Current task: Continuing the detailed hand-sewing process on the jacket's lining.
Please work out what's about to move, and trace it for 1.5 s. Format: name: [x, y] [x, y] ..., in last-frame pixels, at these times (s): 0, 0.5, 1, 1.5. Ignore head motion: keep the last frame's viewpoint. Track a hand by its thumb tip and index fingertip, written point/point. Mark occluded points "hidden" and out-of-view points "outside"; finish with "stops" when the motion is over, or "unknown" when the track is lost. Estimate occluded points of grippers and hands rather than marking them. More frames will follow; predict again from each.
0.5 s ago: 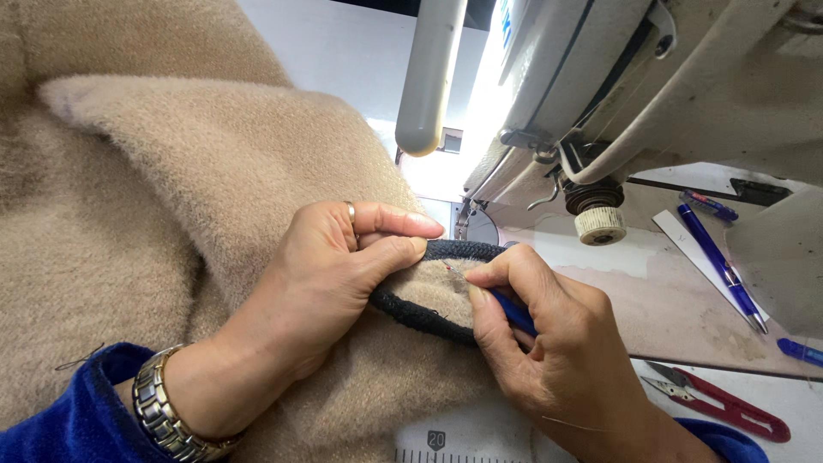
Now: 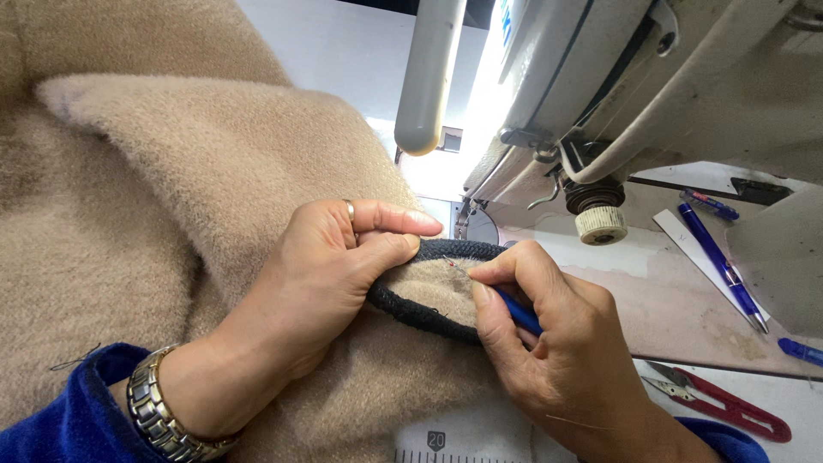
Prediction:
left hand: [418, 247]/[445, 233] [437, 250]/[448, 240] [421, 253]/[449, 248] [412, 251]/[450, 251]

